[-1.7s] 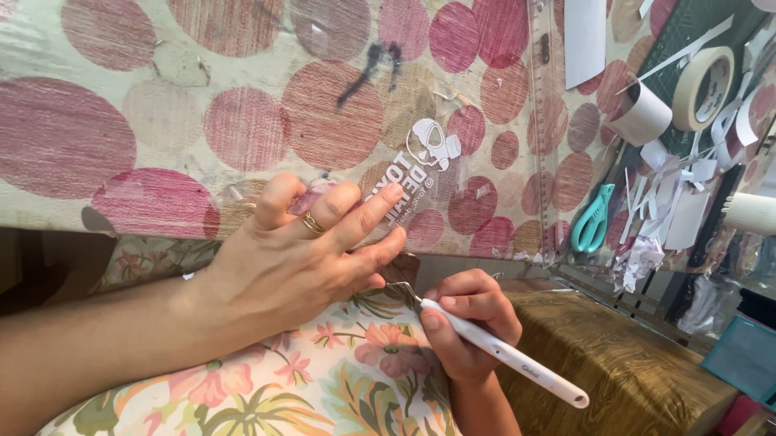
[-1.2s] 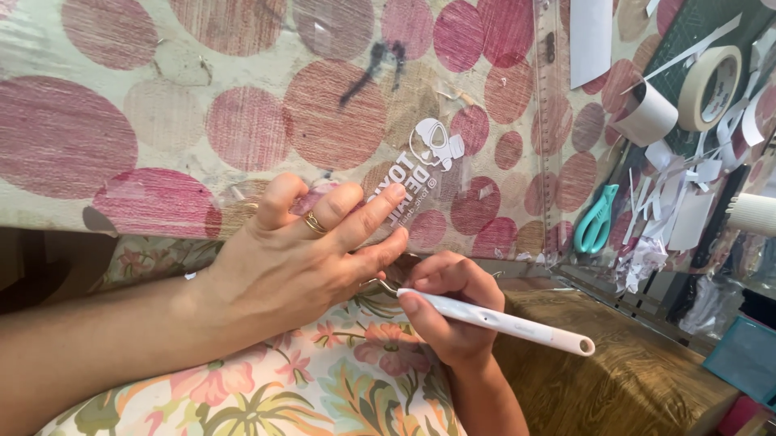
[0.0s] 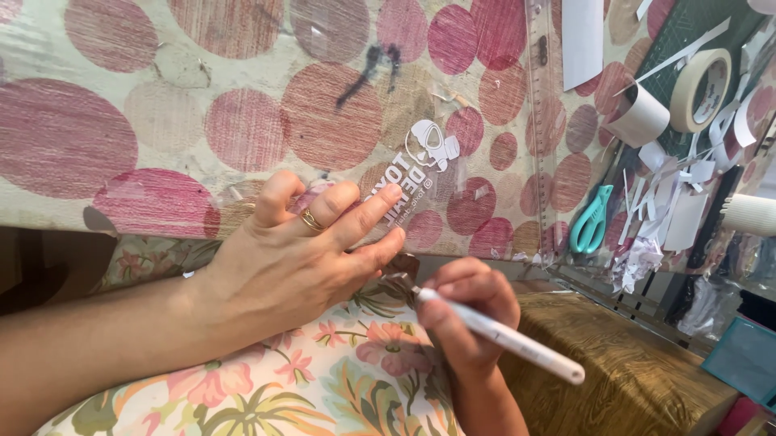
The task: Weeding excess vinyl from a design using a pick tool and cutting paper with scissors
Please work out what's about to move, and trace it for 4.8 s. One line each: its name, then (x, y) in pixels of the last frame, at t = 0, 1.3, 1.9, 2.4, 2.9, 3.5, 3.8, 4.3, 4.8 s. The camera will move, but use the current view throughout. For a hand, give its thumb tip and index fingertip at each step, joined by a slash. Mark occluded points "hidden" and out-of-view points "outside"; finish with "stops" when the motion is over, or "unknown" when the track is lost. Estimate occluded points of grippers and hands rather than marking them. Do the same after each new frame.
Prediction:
white weeding pick tool: (495, 331) (491, 310) (520, 313) (528, 349) (534, 394) (552, 367) (531, 338) (516, 294) (513, 295)
white vinyl decal on clear film: (410, 174) (409, 188) (404, 191) (404, 202) (410, 199) stops
left hand: (378, 265)/(393, 237) (343, 265)/(351, 241) (343, 240)/(350, 230) (354, 231)/(341, 236) (394, 303)/(403, 262) (350, 338)/(305, 334) (228, 305)/(271, 280) (359, 343)/(371, 294) (344, 268)/(400, 251)
right hand: (427, 301)/(449, 299) (474, 246)/(495, 239) (498, 246)/(514, 243) (505, 279)/(523, 271) (509, 350)/(509, 323) (529, 331)/(531, 320) (485, 291)/(500, 292) (451, 252)/(473, 263) (445, 251)/(467, 263)

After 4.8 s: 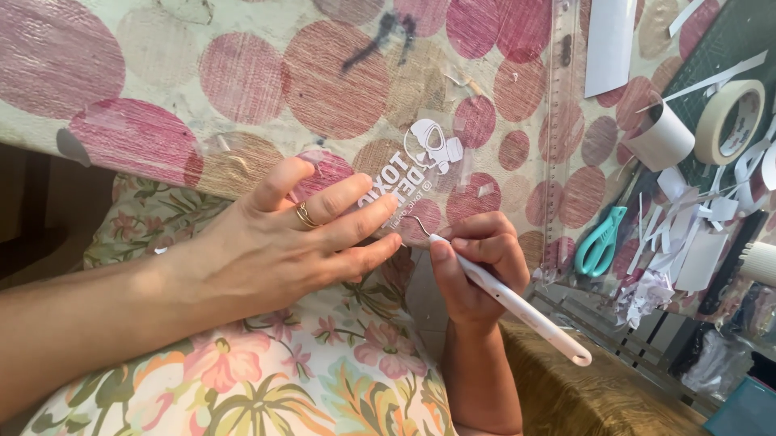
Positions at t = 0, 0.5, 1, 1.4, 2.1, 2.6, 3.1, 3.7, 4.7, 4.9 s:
white weeding pick tool: (506, 296) (508, 294) (500, 303) (512, 295) (518, 301) (525, 307) (523, 322) (494, 304) (506, 300) (506, 299)
white vinyl decal on clear film: (407, 174) (408, 175) (409, 177) (408, 178) (410, 165) (373, 153) (367, 144) (368, 142) (340, 134) (326, 127)
left hand: (329, 244)/(390, 234) (323, 245)/(386, 233) (312, 244)/(390, 239) (319, 250)/(388, 242) (355, 277)/(399, 242) (355, 238)/(378, 211) (324, 201)/(367, 191) (335, 195)/(362, 174) (343, 220)/(363, 200) (344, 221)/(372, 196)
right hand: (438, 241)/(461, 257) (441, 244)/(465, 257) (435, 247)/(460, 262) (445, 245)/(467, 258) (455, 250)/(471, 259) (472, 252)/(493, 264) (479, 263)/(495, 267) (440, 246)/(454, 247) (459, 242)/(471, 249) (460, 243)/(470, 249)

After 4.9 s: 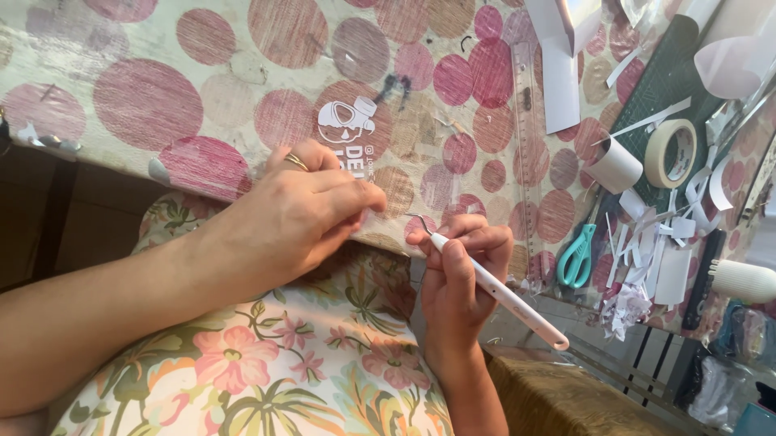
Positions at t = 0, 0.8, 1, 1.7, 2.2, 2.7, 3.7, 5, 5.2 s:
white weeding pick tool: (495, 286) (480, 325) (489, 321) (492, 316) (494, 314) (487, 255) (460, 256) (499, 237) (495, 246)
left hand: (363, 227)/(385, 206) (332, 285)/(324, 286) (279, 279)/(268, 285) (176, 265)/(183, 258) (186, 272)/(204, 258) (316, 251)/(338, 210) (333, 219)/(361, 202) (296, 218)/(364, 208) (294, 217)/(375, 209)
right hand: (455, 243)/(464, 248) (435, 304)/(446, 297) (448, 298)/(456, 292) (456, 281)/(463, 284) (459, 276)/(466, 284) (425, 216)/(447, 211) (401, 215)/(421, 223) (438, 219)/(453, 223) (451, 203)/(466, 212)

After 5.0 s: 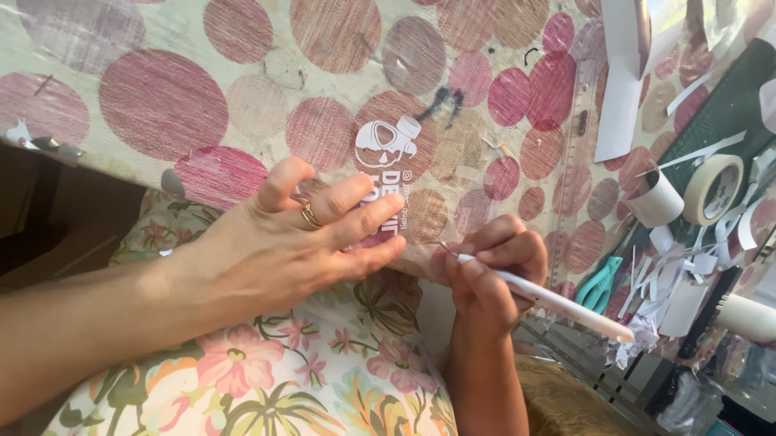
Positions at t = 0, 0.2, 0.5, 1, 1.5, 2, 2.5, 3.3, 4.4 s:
white weeding pick tool: (541, 294) (536, 303) (509, 315) (507, 318) (533, 330) (523, 331) (516, 312) (536, 307) (502, 352)
white vinyl decal on clear film: (383, 178) (378, 173) (377, 177) (368, 175) (386, 164) (394, 176) (397, 185) (400, 169) (384, 160)
left hand: (314, 237)/(391, 236) (312, 239)/(405, 242) (328, 257)/(394, 261) (357, 264)/(378, 234) (376, 259)/(387, 248) (405, 275)/(418, 238) (407, 275)/(406, 272) (358, 216)/(370, 219) (430, 333)/(422, 320)
right hand: (473, 261)/(489, 268) (491, 247)/(507, 261) (458, 261)/(474, 266) (460, 264)/(473, 268) (505, 280)/(521, 287) (493, 277)/(509, 287) (486, 256)/(501, 268) (515, 265)/(523, 272) (470, 332)/(483, 336)

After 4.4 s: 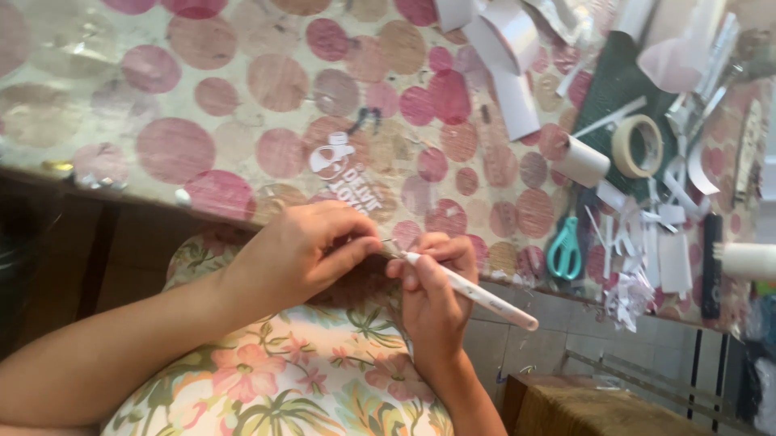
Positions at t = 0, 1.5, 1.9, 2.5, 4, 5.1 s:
white weeding pick tool: (466, 287) (538, 192) stops
white vinyl decal on clear film: (347, 178) (347, 178) (347, 178) (347, 178) (383, 196) hidden
white backing paper rectangle: (675, 263) (667, 251) (692, 246) (682, 249) (487, 199) (381, 184)
right hand: (421, 259)/(431, 260) (708, 269)/(714, 277) (712, 261)/(738, 271) (704, 283)/(725, 276) (500, 235)/(480, 216) (405, 215)/(382, 199)

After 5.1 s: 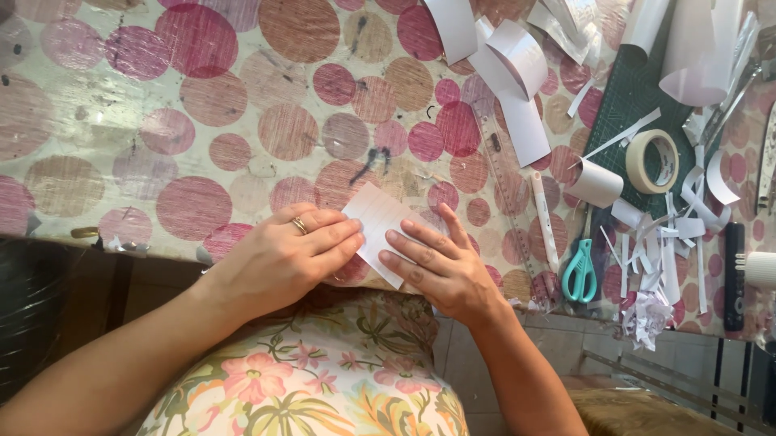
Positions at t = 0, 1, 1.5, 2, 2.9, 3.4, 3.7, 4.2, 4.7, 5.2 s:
white backing paper rectangle: (383, 230) (385, 238) (386, 239) (385, 242) (392, 241) (382, 246) stops
left hand: (340, 252)/(359, 241) (339, 252)/(355, 244) (342, 252)/(359, 243) (344, 259)/(362, 242) (340, 251)/(380, 242) (356, 277)/(361, 261) (355, 277)/(363, 262) stops
right hand: (407, 270)/(383, 255) (419, 242)/(429, 217) (418, 243)/(419, 227) (416, 252)/(414, 232) (428, 249)/(425, 241) (421, 248)/(419, 239) (421, 247)/(417, 239) (425, 247)/(423, 237) (418, 252)/(415, 244) (422, 257)/(432, 232)

